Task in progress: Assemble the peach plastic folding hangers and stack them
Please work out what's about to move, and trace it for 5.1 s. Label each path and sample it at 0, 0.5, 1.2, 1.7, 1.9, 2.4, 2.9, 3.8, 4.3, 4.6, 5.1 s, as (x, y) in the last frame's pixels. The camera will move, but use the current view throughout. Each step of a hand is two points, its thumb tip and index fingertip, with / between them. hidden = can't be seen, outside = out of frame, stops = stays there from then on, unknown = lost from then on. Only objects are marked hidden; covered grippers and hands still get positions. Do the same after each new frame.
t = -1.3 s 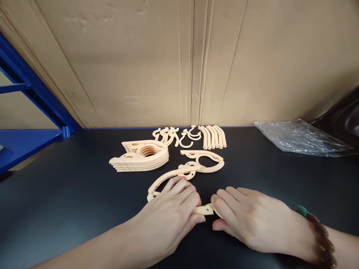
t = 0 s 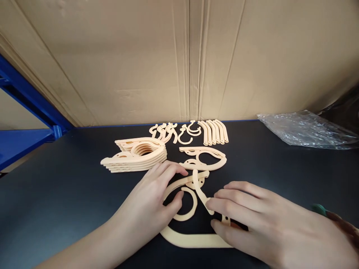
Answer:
peach folding hanger: (188, 209) (189, 204) (186, 212) (193, 206) (195, 204) (194, 207) (191, 202) (194, 206) (202, 214) (208, 220) (218, 225)
left hand: (176, 189)/(187, 178) (180, 180)/(185, 175) (178, 182)/(182, 175) (184, 191)/(187, 179) (185, 189)/(191, 175) (188, 192)/(195, 176) (191, 190)/(194, 181) (200, 196)/(202, 183) (193, 192)/(203, 190) (193, 202)/(180, 223) (196, 236)/(188, 250)
right hand: (225, 225)/(215, 228) (245, 222)/(218, 215) (225, 262)/outside (222, 217)/(212, 219) (223, 207)/(214, 212) (220, 203)/(213, 204) (223, 207)/(212, 208) (216, 196)/(219, 189) (226, 205)/(216, 203) (224, 206)/(215, 205) (224, 203)/(217, 206)

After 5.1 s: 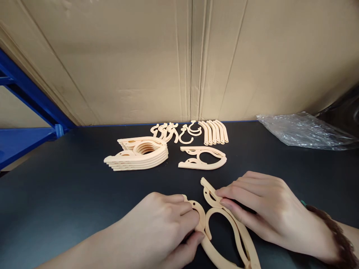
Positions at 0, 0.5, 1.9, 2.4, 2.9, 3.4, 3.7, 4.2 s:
peach folding hanger: (219, 220) (211, 224) (211, 185) (201, 156) stops
left hand: (198, 231)/(190, 244) (203, 249)/(207, 205) (199, 205)/(197, 167) (195, 206)/(202, 206) (194, 210)/(202, 209) (195, 209)/(203, 208) (192, 196)/(197, 195) (185, 185)/(179, 191)
right hand: (225, 200)/(218, 202) (226, 209)/(202, 203) (220, 201)/(210, 168) (208, 167)/(202, 142) (208, 168)/(200, 145) (209, 168)/(199, 147) (208, 168)/(199, 147) (205, 171)/(200, 148)

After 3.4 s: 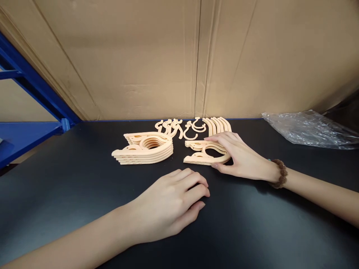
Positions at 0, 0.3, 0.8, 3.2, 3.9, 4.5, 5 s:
left hand: (202, 201)/(209, 201) (199, 189)/(203, 189) (191, 179)/(185, 184) unknown
right hand: (214, 163)/(204, 142) (213, 163)/(204, 142) (210, 166)/(205, 143) (223, 133)/(223, 139) (223, 136)/(222, 142) (222, 138)/(222, 145) (223, 139)/(223, 145)

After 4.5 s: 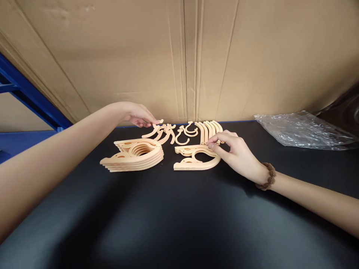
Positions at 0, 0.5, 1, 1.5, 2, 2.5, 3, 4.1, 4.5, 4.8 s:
pair of peach hanger end pieces: (156, 133) (158, 134) (155, 129) (187, 152) (182, 200) (182, 197) (177, 193) stops
right hand: (209, 144)/(209, 151) (209, 145)/(210, 151) (210, 145)/(210, 151) (212, 144)/(208, 135) (197, 200)/(185, 174) (196, 201)/(188, 181) (194, 197)/(193, 189) stops

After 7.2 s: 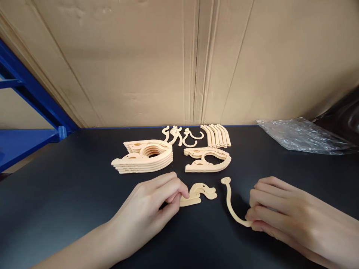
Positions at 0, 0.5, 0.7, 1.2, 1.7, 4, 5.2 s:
peach hanger hook: hidden (233, 214) (233, 214) (233, 214) (233, 214) (240, 224) (262, 146)
peach curved hanger arm: (223, 134) (223, 134) (223, 134) (230, 135) (243, 135) (252, 178) (275, 207)
peach curved hanger arm: (227, 134) (227, 134) (227, 134) (235, 135) (247, 135) (274, 182) (274, 182)
left hand: (173, 191)/(185, 203) (175, 191)/(185, 204) (175, 189)/(184, 202) (175, 191)/(185, 204) (174, 192)/(185, 205) (177, 191)/(187, 202) (239, 198)/(232, 199)

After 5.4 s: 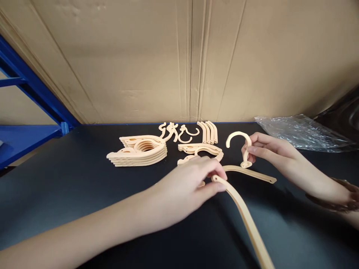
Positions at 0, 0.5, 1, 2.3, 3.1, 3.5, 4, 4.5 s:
peach hanger hook: (245, 140) (210, 155) (207, 164) (209, 168) (210, 167) (213, 165) (217, 165) (206, 154)
peach curved hanger arm: (244, 211) (172, 176) (141, 180) (165, 181) (167, 182) (167, 178) (164, 178) (166, 190)
left hand: (222, 182)/(222, 185) (185, 157)/(186, 177) (177, 208)/(178, 221) (192, 197)/(195, 199) (185, 199)/(202, 203) (187, 194)/(202, 193) (183, 188)/(195, 184) (181, 191)/(193, 184)
right hand: (244, 148)/(248, 155) (210, 162)/(213, 166) (207, 175)/(209, 178) (207, 178)/(213, 190) (206, 177)/(211, 187) (206, 173)/(213, 186) (205, 178)/(216, 186) (216, 170)/(222, 175)

